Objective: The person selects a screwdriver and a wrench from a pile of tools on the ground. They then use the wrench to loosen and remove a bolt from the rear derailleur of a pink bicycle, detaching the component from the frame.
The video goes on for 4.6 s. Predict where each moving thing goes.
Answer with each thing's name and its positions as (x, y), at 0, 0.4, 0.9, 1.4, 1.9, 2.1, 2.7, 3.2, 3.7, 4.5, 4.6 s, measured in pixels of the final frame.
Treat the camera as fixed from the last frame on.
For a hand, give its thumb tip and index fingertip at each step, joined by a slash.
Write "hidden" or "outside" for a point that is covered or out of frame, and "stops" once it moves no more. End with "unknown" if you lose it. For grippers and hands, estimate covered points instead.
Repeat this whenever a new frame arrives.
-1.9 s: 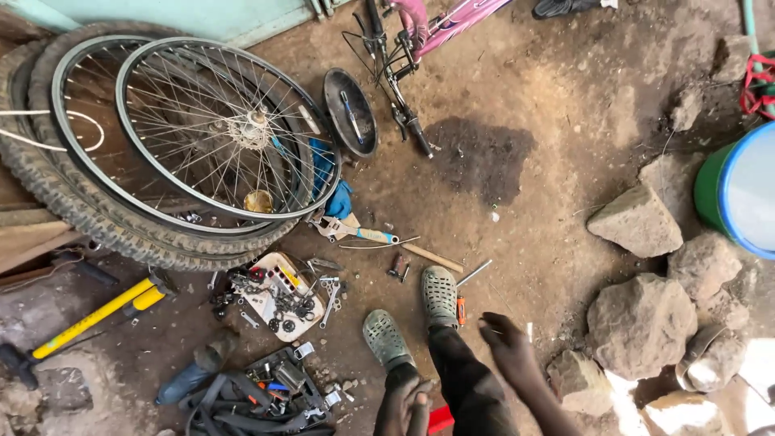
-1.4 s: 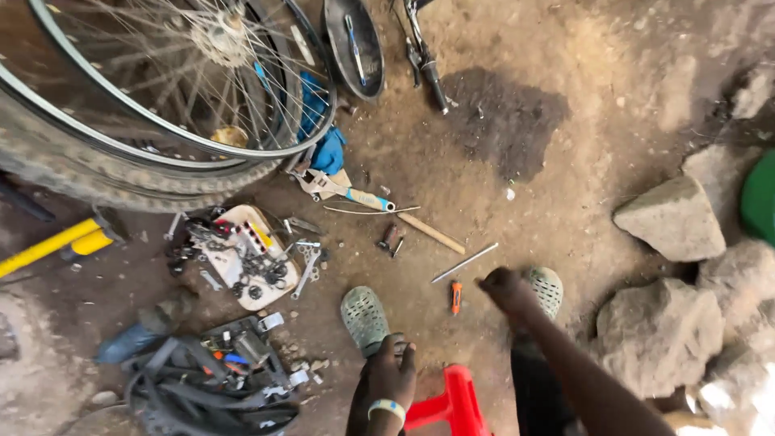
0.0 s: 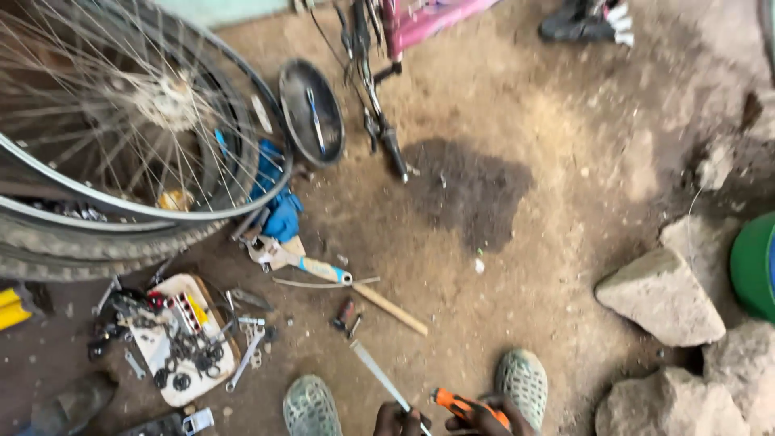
orange and black screwdriver handle: (470, 409) (451, 420) (425, 423) outside outside outside (429, 435) (428, 429) (422, 420) hidden hidden
long metal screwdriver shaft: (387, 384) (324, 400) (313, 416) (317, 411) (336, 405) (347, 397) (357, 382) (359, 399) (370, 386) (391, 393) (389, 389)
left hand: (412, 405)/(412, 412) (346, 400)/(346, 401) (333, 411)/(337, 412) (337, 409)/(338, 412) (353, 400)/(352, 408) (361, 399)/(359, 408) (381, 393)/(379, 401) (339, 383)/(349, 377) (392, 394)/(389, 390) (386, 382)/(389, 385) (387, 382)/(389, 381)
right hand: (470, 401)/(472, 410) (455, 429)/(445, 411) outside/(437, 423) outside/(403, 431) outside/(415, 431) outside/(413, 428) outside/(422, 430) (416, 435)/(415, 420) (408, 423)/(411, 408) (418, 416)/(420, 431) (415, 416)/(418, 429)

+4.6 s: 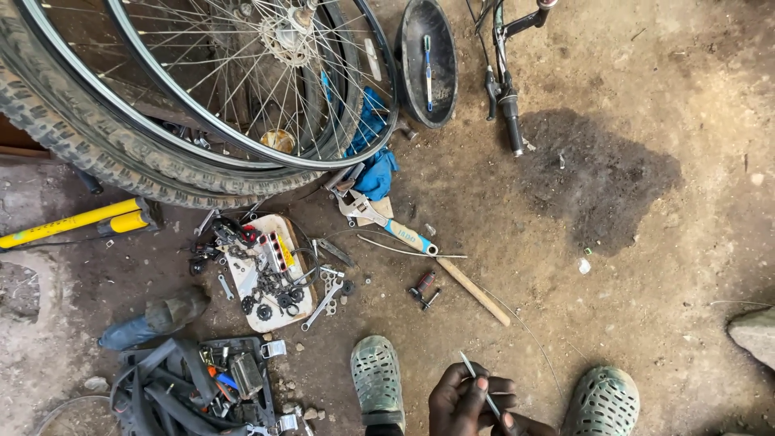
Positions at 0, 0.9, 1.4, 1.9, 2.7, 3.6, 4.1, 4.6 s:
orange and black screwdriver handle: hidden (445, 345) (412, 348) (410, 345) hidden (306, 340) stops
long metal screwdriver shaft: (480, 384) (447, 283) (424, 287) (429, 291) (431, 266) (344, 325) stops
silver folding hex key set: hidden hidden hidden hidden (367, 241) (269, 363) (440, 420) outside
left hand: (486, 379)/(486, 378) (383, 216)/(382, 209) (357, 187)/(357, 186) (356, 197)/(345, 184) (359, 252)/(359, 250) (277, 360)/(276, 377) unknown
right hand: (498, 415)/(497, 428) (429, 306)/(436, 305) (406, 299)/(406, 305) (415, 308)/(413, 307) (408, 281)/(425, 288) (321, 340)/(318, 338) (456, 423)/(457, 386) unknown

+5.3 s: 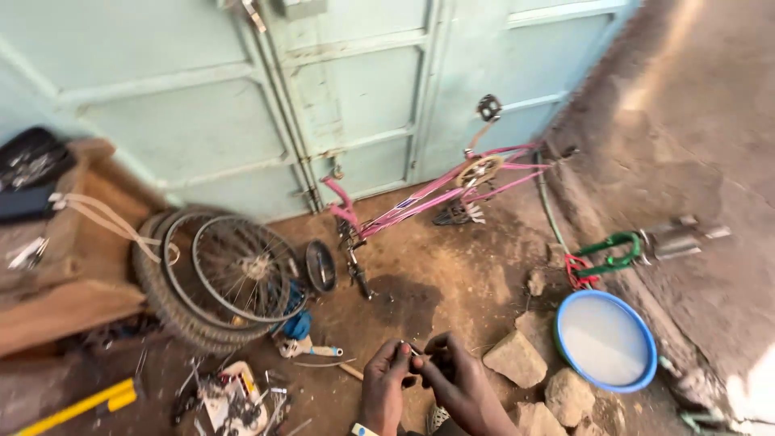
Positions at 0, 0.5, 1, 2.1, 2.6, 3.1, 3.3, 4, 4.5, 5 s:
silver folding hex key set: (418, 356) (468, 357) (436, 351) (575, 314) (648, 306) (606, 312) (535, 319) (350, 406) (299, 424) outside
left hand: (408, 345)/(417, 354) (444, 360)/(440, 362) (408, 341)/(415, 344) (557, 301)/(557, 307) (616, 284)/(611, 294) (560, 271)/(562, 279) (521, 311)/(518, 307) (338, 405)/(330, 401) (293, 424)/(292, 419) (225, 431)/(226, 430)
right hand: (418, 357)/(426, 360) (458, 361)/(453, 363) (418, 356)/(426, 367) (559, 317)/(565, 329) (636, 288)/(624, 306) (596, 284)/(556, 290) (538, 289)/(510, 294) (334, 395)/(329, 396) (291, 416)/(291, 415) (216, 430)/(221, 429)

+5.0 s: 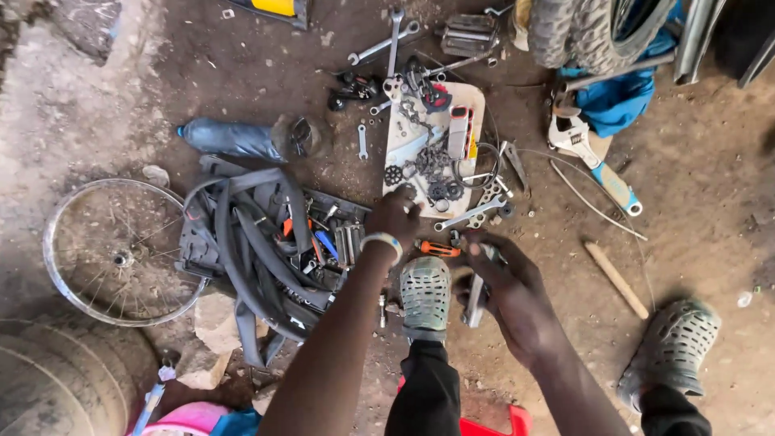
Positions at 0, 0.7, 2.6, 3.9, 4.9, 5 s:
silver folding hex key set: (478, 288) (480, 240) (489, 299) (552, 240) hidden hidden
silver combination wrench: hidden hidden (387, 131) (521, 227) (453, 184) (453, 177)
left hand: (421, 207)/(416, 200) (376, 127)/(380, 113) (381, 154)/(378, 157) (466, 274)/(487, 281) (466, 293)/(475, 293) (468, 293)/(475, 293)
right hand: (473, 250)/(464, 239) (473, 211)/(470, 231) (473, 285)/(478, 303) (532, 224)/(517, 215) (460, 210)/(467, 204) (463, 205)/(471, 200)

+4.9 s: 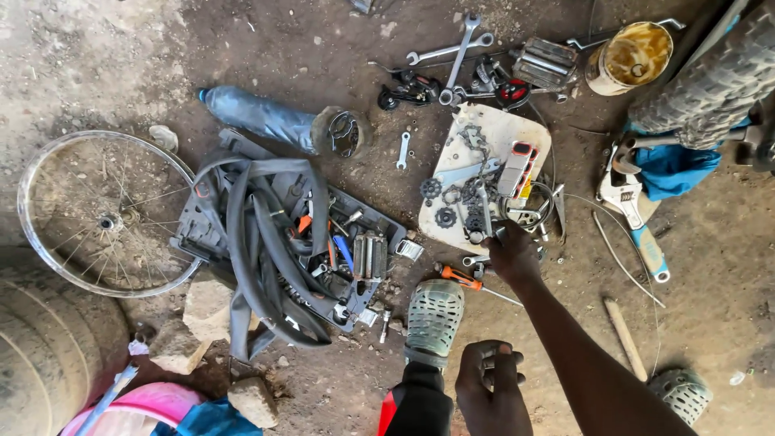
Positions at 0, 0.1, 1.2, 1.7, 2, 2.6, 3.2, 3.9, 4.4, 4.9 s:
silver folding hex key set: hidden hidden (529, 330) (533, 248) (522, 261) (522, 261) (522, 261) hidden hidden hidden
Y-shaped socket wrench: (541, 213) (541, 213) (541, 213) (541, 213) (544, 210) (699, 317) outside hidden outside outside
left hand: (503, 348)/(511, 349) (505, 349)/(512, 349) (536, 362)/(516, 328) (577, 361)/(563, 338) (583, 349)/(565, 329) (620, 350)/(600, 331) outside unknown
right hand: (489, 241)/(497, 235) (494, 237)/(502, 233) (527, 325)/(517, 310) (520, 249)/(525, 242) (536, 224)/(546, 215) (685, 338)/(673, 335) outside outside outside outside

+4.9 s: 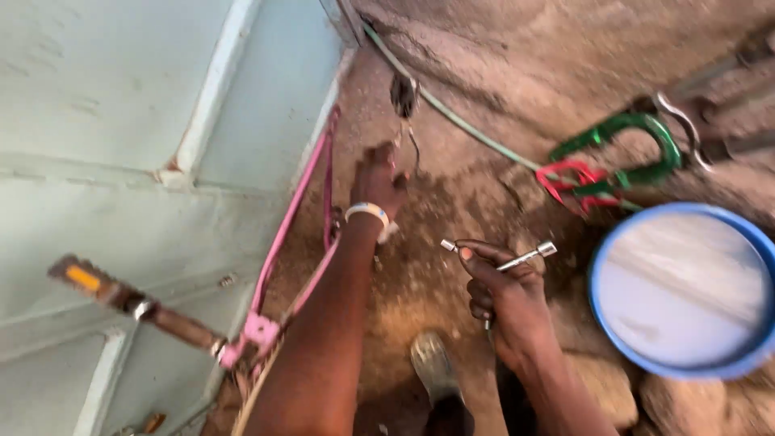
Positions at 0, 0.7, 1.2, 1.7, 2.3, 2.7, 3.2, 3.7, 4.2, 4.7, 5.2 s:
Y-shaped socket wrench: (494, 269) (454, 143) (461, 148) (491, 161) (453, 148) (457, 147) (455, 150) (455, 145) (508, 226) (509, 407) outside
left hand: (402, 179)/(394, 149) (406, 156)/(403, 139) (414, 158)/(411, 143) (405, 160)/(401, 148) (395, 169)/(394, 160) (393, 169)/(394, 159) (394, 167)/(394, 159) (394, 168)/(395, 162) (412, 159)/(406, 138) outside/(505, 424) outside
right hand: (466, 258)/(460, 250) (426, 144)/(423, 146) (449, 152)/(442, 150) (472, 169)/(466, 186) (447, 148)/(432, 154) (447, 146)/(435, 153) (445, 147)/(431, 154) (440, 145)/(439, 151) (497, 225)/(499, 230) (514, 375)/(512, 384) outside

